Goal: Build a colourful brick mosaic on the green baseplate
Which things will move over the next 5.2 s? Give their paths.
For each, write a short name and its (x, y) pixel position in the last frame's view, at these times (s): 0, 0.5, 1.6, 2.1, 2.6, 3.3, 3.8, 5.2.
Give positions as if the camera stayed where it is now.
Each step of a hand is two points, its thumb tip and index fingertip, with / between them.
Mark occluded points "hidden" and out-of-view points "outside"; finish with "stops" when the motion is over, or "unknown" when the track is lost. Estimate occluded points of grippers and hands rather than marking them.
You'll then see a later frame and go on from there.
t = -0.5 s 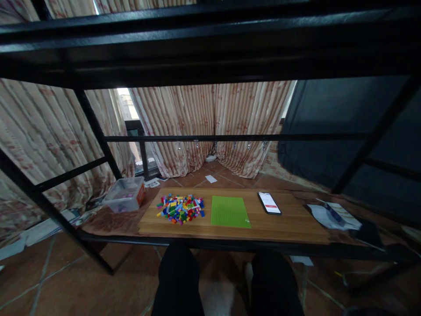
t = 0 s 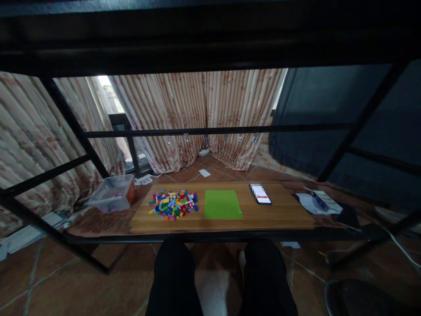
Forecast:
dark blue brick: hidden hidden (229, 191) (218, 196) (213, 198) (212, 199) hidden hidden

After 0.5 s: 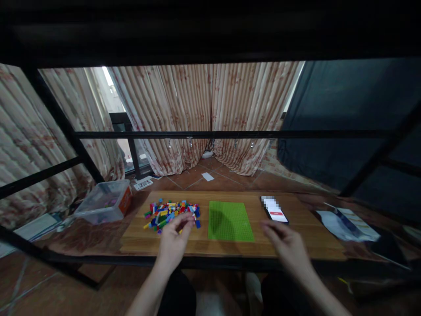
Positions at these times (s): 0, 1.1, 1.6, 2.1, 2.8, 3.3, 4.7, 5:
dark blue brick: hidden (238, 206) (224, 212) (218, 214) (217, 215) hidden hidden hidden

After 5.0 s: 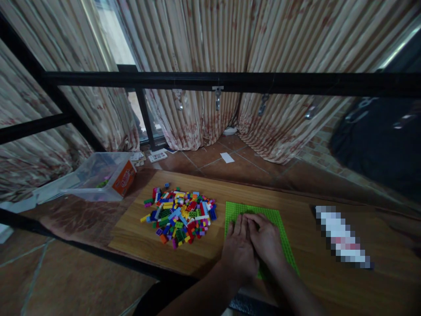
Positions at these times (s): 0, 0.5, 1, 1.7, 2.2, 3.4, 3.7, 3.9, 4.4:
small light blue brick: (167, 185) (167, 185) (167, 185) (167, 185) hidden (258, 215) (252, 218) (251, 219) hidden
left hand: (261, 252)/(252, 221) (258, 250)/(251, 221) (256, 250)/(252, 221) (211, 197)/(213, 188) (170, 189)/(171, 187) (238, 213)/(240, 207) (234, 218)/(239, 208) (236, 221)/(243, 211) (242, 233)/(250, 220)
right hand: (251, 220)/(243, 219) (251, 218)/(244, 217) (250, 217)/(244, 217) (252, 219)/(247, 215) (251, 218)/(246, 215) (261, 217)/(255, 213) (256, 221)/(248, 214) (254, 221)/(246, 211) (255, 220)/(248, 207)

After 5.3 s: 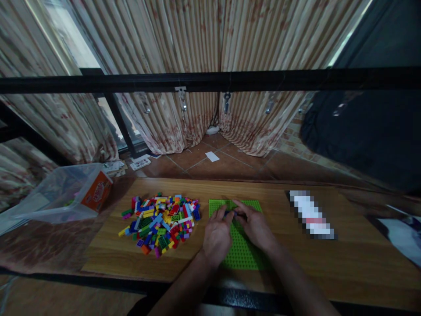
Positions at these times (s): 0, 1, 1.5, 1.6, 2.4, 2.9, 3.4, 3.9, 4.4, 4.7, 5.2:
dark blue brick: hidden hidden (142, 205) (141, 204) (230, 207) (226, 210) (221, 211) (198, 207) (209, 218) (215, 216) (214, 215)
long thin white plate: hidden hidden hidden hidden hidden (230, 212) (225, 217) (202, 228) stops
left hand: (224, 228)/(233, 213) (128, 206)/(131, 195) (133, 202)/(138, 198) (133, 200)/(138, 196) (220, 209)/(220, 204) (222, 211)/(227, 211) (221, 208)/(223, 220) (200, 201)/(201, 212) (210, 214)/(207, 226) (207, 211)/(208, 220) (213, 215)/(214, 213)
right hand: (237, 217)/(231, 201) (239, 214)/(235, 208) (237, 213)/(233, 209) (237, 213)/(233, 208) (226, 212)/(225, 202) (226, 214)/(225, 202) (222, 219)/(219, 206) (207, 232)/(200, 223) (208, 225)/(206, 210) (214, 220)/(211, 215) (213, 220)/(212, 216)

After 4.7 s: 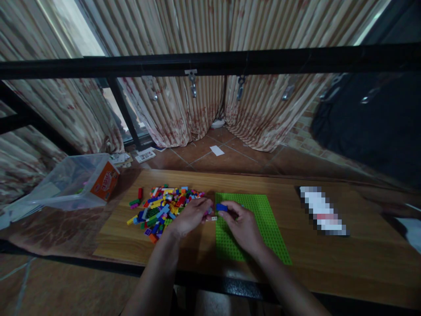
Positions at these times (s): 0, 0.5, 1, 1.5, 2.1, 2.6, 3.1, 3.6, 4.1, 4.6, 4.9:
dark blue brick: (222, 208) (222, 207) (224, 207) (225, 208) (244, 195) (248, 205) stops
small grey brick: hidden hidden (216, 205) (216, 206) (201, 201) (194, 203) hidden hidden hidden hidden hidden
left hand: (215, 202)/(215, 211) (220, 206)/(221, 205) (228, 208)/(226, 211) (228, 212)/(227, 211) (206, 202)/(210, 204) (197, 203)/(201, 203) (214, 204)/(218, 206) (241, 222)/(243, 206) (241, 228)/(244, 207) stops
right hand: (221, 212)/(218, 207) (221, 212)/(219, 208) (222, 213)/(220, 207) (224, 213)/(222, 208) (244, 200)/(241, 195) (251, 209)/(246, 204) (251, 210)/(246, 202) (249, 208)/(244, 205) stops

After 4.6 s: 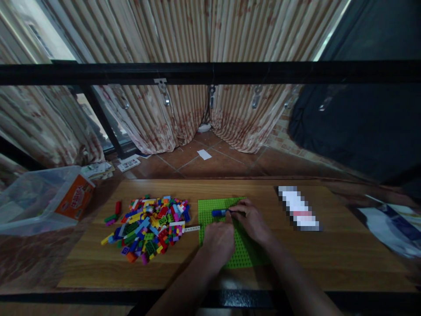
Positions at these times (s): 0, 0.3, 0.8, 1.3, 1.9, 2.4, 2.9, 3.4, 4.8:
left hand: (227, 235)/(229, 214) (226, 232)/(228, 215) (215, 217)/(216, 217) (215, 219)/(218, 211) (205, 221)/(213, 213) (206, 219)/(212, 209) (210, 220)/(213, 211) (208, 219)/(213, 215) (212, 224)/(214, 218)
right hand: (233, 212)/(228, 211) (232, 212)/(228, 211) (238, 209)/(232, 203) (214, 224)/(210, 219) (215, 224)/(215, 223) (224, 218)/(220, 219) (221, 219)/(218, 222) (221, 216)/(217, 220) (221, 221)/(217, 224)

